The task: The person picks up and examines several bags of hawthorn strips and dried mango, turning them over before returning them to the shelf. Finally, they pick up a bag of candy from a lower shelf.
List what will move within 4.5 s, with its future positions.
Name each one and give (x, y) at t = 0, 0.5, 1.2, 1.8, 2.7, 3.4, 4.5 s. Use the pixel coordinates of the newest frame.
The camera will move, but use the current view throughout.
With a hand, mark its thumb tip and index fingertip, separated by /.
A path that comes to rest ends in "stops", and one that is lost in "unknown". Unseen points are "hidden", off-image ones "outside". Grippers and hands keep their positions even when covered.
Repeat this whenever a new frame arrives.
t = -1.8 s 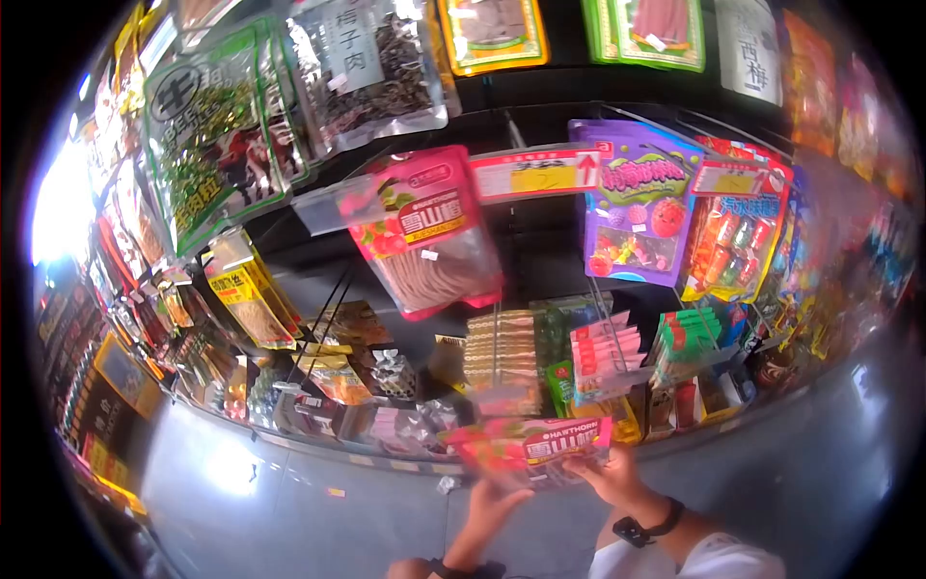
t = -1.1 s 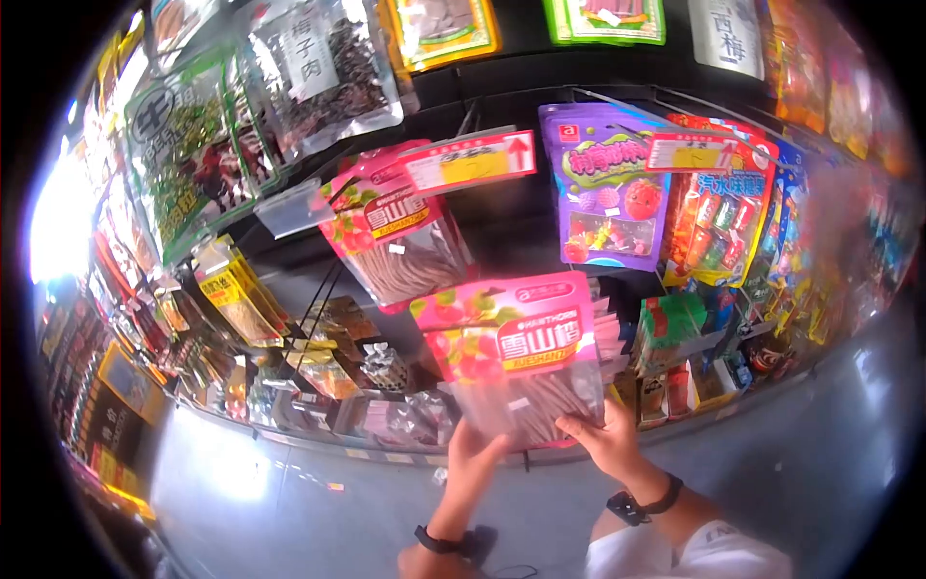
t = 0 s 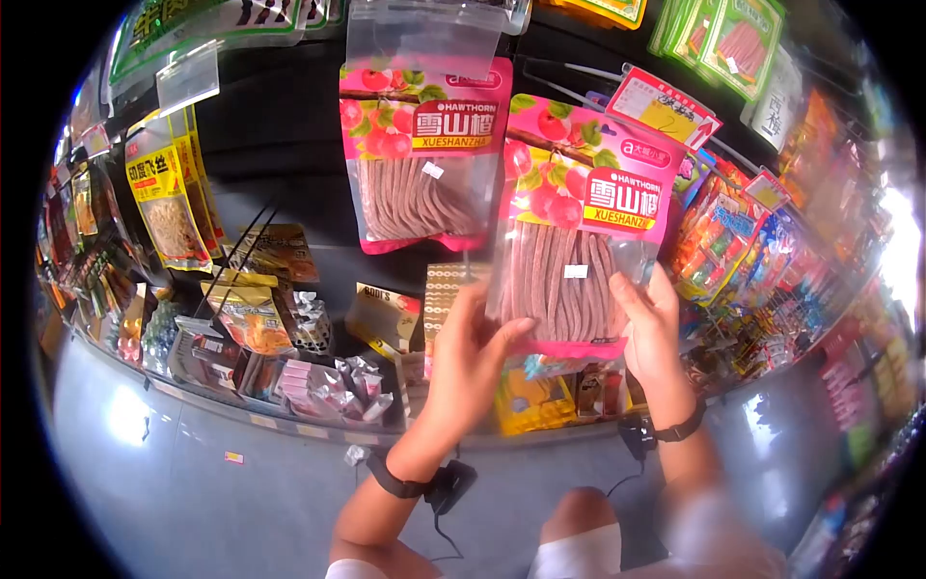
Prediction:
pink bag of hawthorn strips: (582, 232) (595, 228) (574, 229) (559, 192) (524, 168) (519, 153) (541, 144)
left hand: (529, 325)/(507, 293) (524, 332)/(507, 301) (532, 310)/(516, 292) (520, 230)/(498, 224) (506, 174)/(484, 171) (447, 200)/(435, 170) (400, 207)/(372, 202)
right hand: (618, 278)/(620, 248) (631, 288)/(634, 257) (628, 271)/(624, 244) (603, 220)/(596, 206) (556, 172)/(551, 173) (544, 149)/(544, 158) (620, 185)/(612, 176)

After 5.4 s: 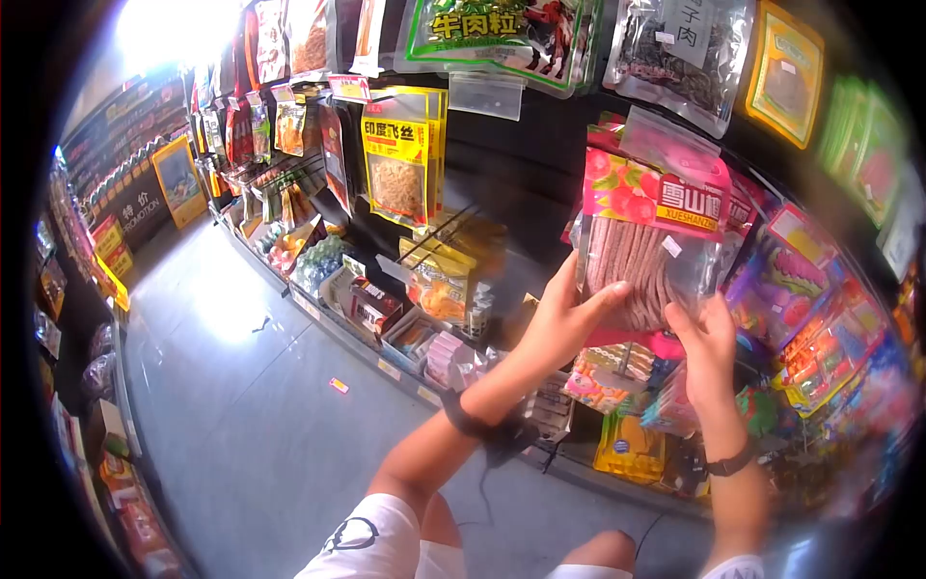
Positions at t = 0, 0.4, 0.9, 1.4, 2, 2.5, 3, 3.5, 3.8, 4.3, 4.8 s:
pink bag of hawthorn strips: (651, 239) (651, 262) (683, 351) (680, 365) (635, 436) (529, 406) (528, 465) (538, 448) (535, 454) (537, 458) (553, 475)
left hand: (627, 284)/(616, 248) (547, 414)/(500, 312) outside/(587, 529) outside/(619, 493) (594, 470)/(538, 397) (510, 432)/(511, 392) (523, 461)/(499, 429) (535, 471)/(502, 453) (537, 495)/(522, 475) (533, 476)/(529, 467) (526, 485)/(522, 479)
right hand: (675, 302)/(685, 280) (669, 359)/(699, 324) (666, 440)/(702, 411) (659, 449)/(690, 417) (626, 487)/(668, 460) (529, 465)/(553, 421) (559, 503)/(556, 459) (551, 491)/(548, 477) (551, 490)/(550, 487) (547, 490)/(544, 480) (572, 484)/(566, 474)

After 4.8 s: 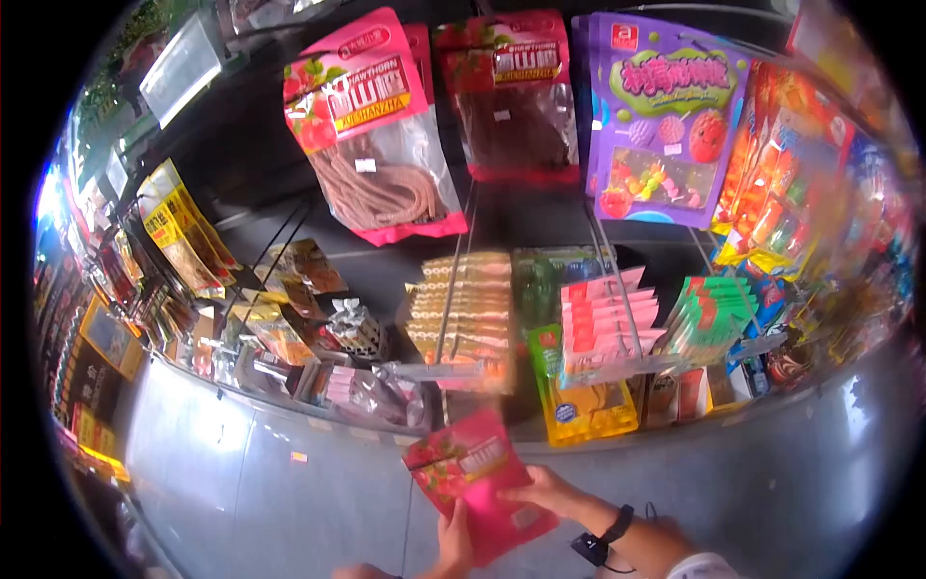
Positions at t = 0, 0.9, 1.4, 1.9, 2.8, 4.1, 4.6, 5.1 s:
pink bag of hawthorn strips: (480, 486) (510, 467) (496, 463) (489, 459) (500, 478) (497, 480) (504, 467) (528, 477)
left hand: (461, 505)/(461, 496) (504, 503)/(499, 493) (492, 494)/(491, 489) (484, 491)/(484, 484) (488, 507)/(486, 501) (485, 496)/(496, 494) (488, 509)/(483, 497) (509, 530)/(500, 510)
right hand: (501, 494)/(495, 480) (544, 475)/(540, 471) (532, 472)/(526, 467) (513, 470)/(512, 464) (528, 488)/(523, 480) (545, 474)/(550, 457) (534, 495)/(530, 487) (544, 511)/(546, 496)

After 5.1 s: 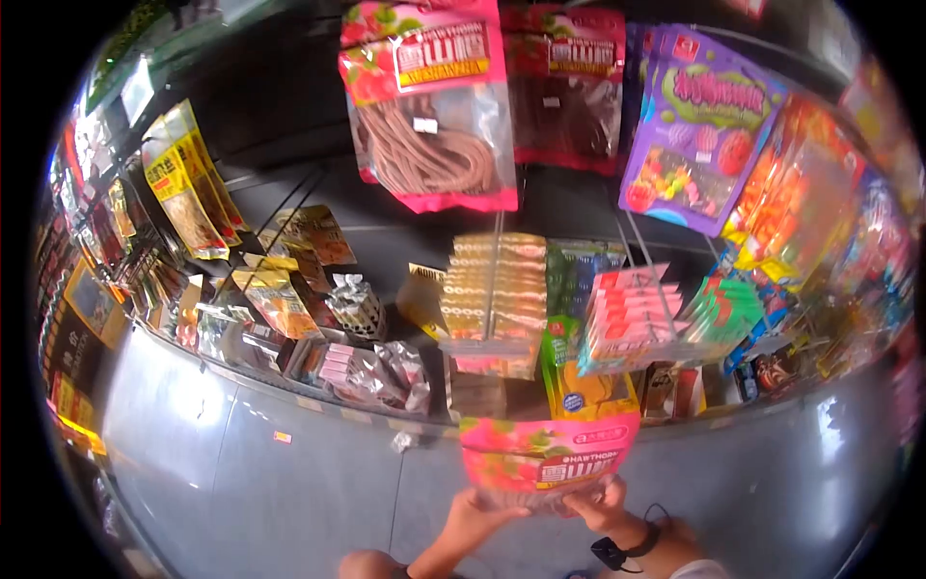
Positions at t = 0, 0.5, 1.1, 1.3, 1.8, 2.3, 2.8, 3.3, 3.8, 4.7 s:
pink bag of hawthorn strips: (547, 463) (339, 352) (323, 333) (326, 333) (330, 325) (273, 324) (214, 367) (216, 362) (227, 350) (250, 331)
left hand: (524, 517)/(514, 497) (355, 449)/(350, 393) (337, 387)/(331, 370) (345, 389)/(338, 367) (369, 380)/(350, 362) (313, 390)/(310, 377) (265, 417)/(261, 398) (265, 407)/(248, 386) (268, 401)/(245, 380) (278, 387)/(266, 368)
right hand: (565, 497)/(566, 481) (578, 437)/(582, 389) (571, 182)/(575, 175) (641, 171)/(639, 155) (797, 277)/(795, 260) outside/(386, 566) unknown

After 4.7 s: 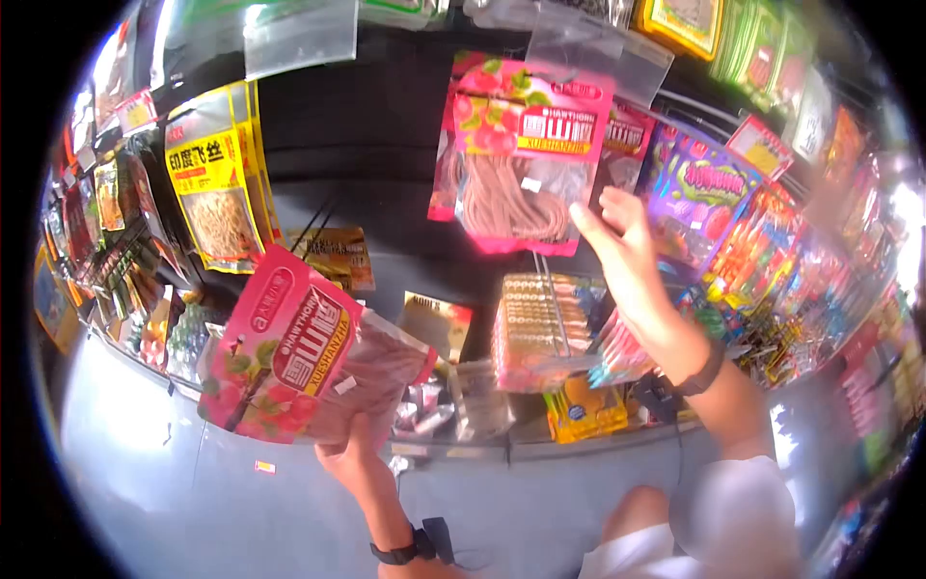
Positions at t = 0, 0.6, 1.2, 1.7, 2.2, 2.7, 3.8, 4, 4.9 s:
pink bag of hawthorn strips: (315, 359) (337, 350) (350, 350) (419, 369) (523, 406) (450, 377) (486, 365) stops
pink bag of hawthorn strips: (527, 156) (534, 161) (569, 266) (566, 374) (680, 384) (697, 348) (676, 352) (680, 351) (671, 349)
left hand: (358, 417)/(334, 399) (373, 409)/(350, 396) (395, 418)/(372, 400) (542, 493)/(492, 442) (617, 486)/(608, 458) (471, 448)/(443, 432) (497, 444)/(477, 427) stops
right hand: (579, 211)/(602, 196) (558, 215)/(552, 211) (636, 349)/(613, 336) (622, 421)/(633, 392) (622, 481)/(657, 391) (714, 398)/(696, 378) (712, 383)/(691, 367) stops

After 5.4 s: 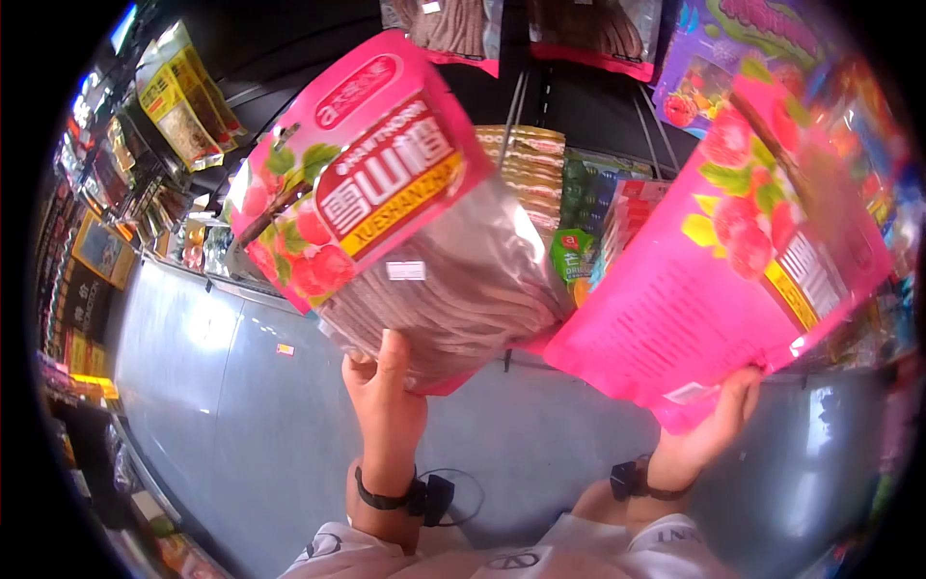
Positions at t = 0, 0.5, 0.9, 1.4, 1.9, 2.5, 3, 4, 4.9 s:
pink bag of hawthorn strips: (402, 224) (451, 239) (376, 214) (326, 167) (438, 168) (356, 221) (321, 221) (358, 227) (456, 243)
pink bag of hawthorn strips: (723, 268) (765, 297) (529, 262) (467, 269) (529, 289) (712, 1) outside outside outside
left hand: (380, 337)/(381, 312) (467, 372)/(475, 358) (522, 468)/(500, 352) (462, 377)/(449, 331) (469, 399)/(450, 336) (347, 327)/(343, 303) (309, 322)/(314, 299) (357, 340)/(353, 316) (420, 351)/(426, 319)
right hand: (753, 376)/(742, 339) (694, 420)/(735, 387) (535, 458)/(563, 397) (594, 408)/(659, 337) (573, 425)/(587, 379) (744, 227)/(758, 170) (722, 176)/(728, 114) (689, 31)/(678, 37) (545, 374)/(575, 311)

